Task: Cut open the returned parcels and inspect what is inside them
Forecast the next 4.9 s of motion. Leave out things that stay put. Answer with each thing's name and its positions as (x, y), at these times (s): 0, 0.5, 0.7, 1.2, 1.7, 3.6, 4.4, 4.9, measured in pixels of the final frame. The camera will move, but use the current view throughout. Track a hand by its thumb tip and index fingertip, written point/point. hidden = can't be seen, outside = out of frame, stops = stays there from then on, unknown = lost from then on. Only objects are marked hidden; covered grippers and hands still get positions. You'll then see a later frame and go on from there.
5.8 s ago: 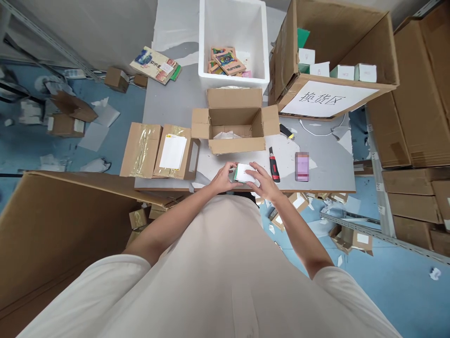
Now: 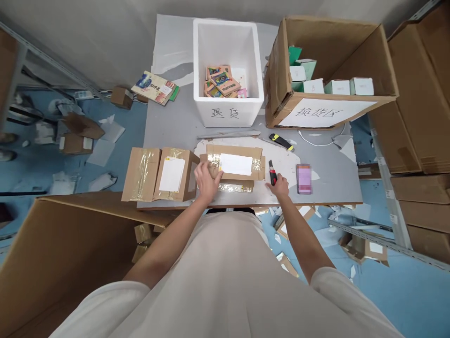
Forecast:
red and black utility knife: (273, 175) (230, 157) (226, 160) (235, 163) (279, 173) hidden (263, 171) (261, 199)
left hand: (223, 173)/(212, 163) (227, 180)/(227, 171) (226, 181)/(227, 171) (222, 179)/(228, 172) (223, 179)/(227, 172) (237, 171)/(231, 147) (225, 187)/(220, 180) (229, 153)/(227, 139)
right hand: (266, 181)/(275, 174) (249, 168)/(240, 154) (242, 168)/(228, 157) (258, 168)/(238, 161) (291, 180)/(278, 169) unknown

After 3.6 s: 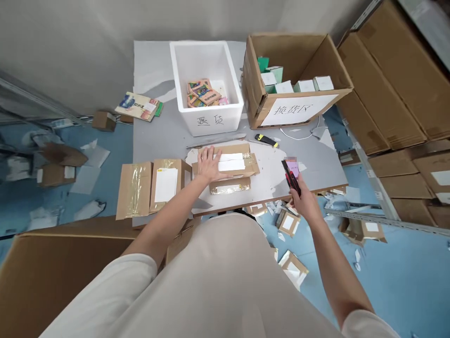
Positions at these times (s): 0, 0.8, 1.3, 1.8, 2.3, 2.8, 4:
red and black utility knife: hidden (252, 162) (254, 187) (261, 181) (268, 176) (270, 185) (271, 173)
left hand: (230, 169)/(220, 148) (220, 187)/(215, 182) (220, 153)/(215, 141) (219, 176)/(211, 161) (240, 185)/(228, 156) (241, 185)/(230, 156) (227, 181)/(210, 162)

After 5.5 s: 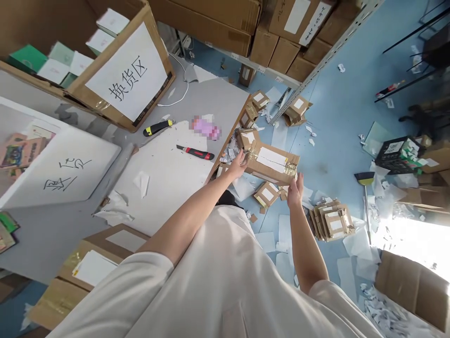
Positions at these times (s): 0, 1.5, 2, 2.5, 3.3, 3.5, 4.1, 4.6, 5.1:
smaller taped cardboard parcel with white labels: (102, 260) (130, 235) (159, 188) (159, 187) (159, 191) (161, 190) (158, 195) (162, 192) (161, 192)
left hand: (248, 164)/(242, 148) (103, 282)/(112, 265) (126, 214)/(132, 209) (163, 212)/(149, 211) (143, 221)/(146, 215) (157, 225)/(148, 219) (133, 221)/(147, 224) (141, 228)/(145, 220) (148, 223)/(154, 219)

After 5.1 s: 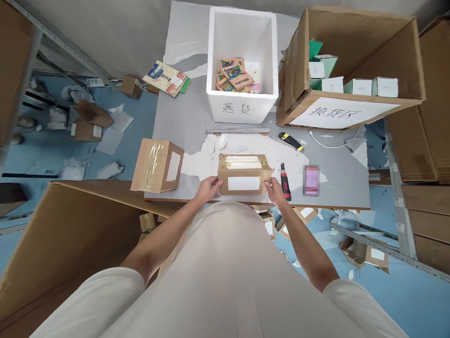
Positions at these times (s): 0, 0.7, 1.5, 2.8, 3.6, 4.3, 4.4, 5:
red and black utility knife: (285, 183) (285, 183) (285, 183) (238, 167) (283, 173) (280, 183) (280, 181) (276, 189)
left hand: (222, 182)/(223, 181) (216, 183)/(218, 177) (221, 168)/(221, 176) unknown
right hand: (264, 181)/(263, 183) (268, 182)/(266, 177) (263, 167)/(263, 176) (249, 171)/(232, 166) (302, 179)/(278, 172) (280, 186)/(279, 173) (280, 187)/(278, 173) (277, 193)/(273, 178)

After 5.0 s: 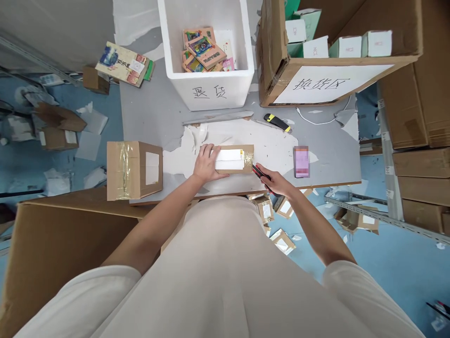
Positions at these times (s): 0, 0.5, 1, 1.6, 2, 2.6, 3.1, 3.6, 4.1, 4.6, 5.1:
red and black utility knife: (264, 178) (261, 169) (252, 154) (253, 184) (260, 145) (266, 167) (261, 161) (266, 173) (277, 181) (262, 166) (257, 169)
left hand: (228, 177)/(221, 149) (230, 169)/(216, 145) (217, 177)/(216, 170) (220, 144)/(221, 135) (209, 168)/(201, 167) (227, 175)/(219, 145) (227, 173)/(219, 144) (226, 173)/(218, 144) (228, 174)/(218, 144) (214, 177)/(199, 160) (206, 175)/(206, 165)
right hand: (265, 182)/(261, 167) (261, 170)/(263, 163) (252, 154)/(249, 150) (253, 180)/(252, 179) (261, 141)/(259, 140) (263, 168)/(263, 153) (264, 169)/(259, 154) (267, 178)/(260, 163) (273, 187)/(279, 170) (252, 168)/(259, 163) (246, 170)/(254, 167)

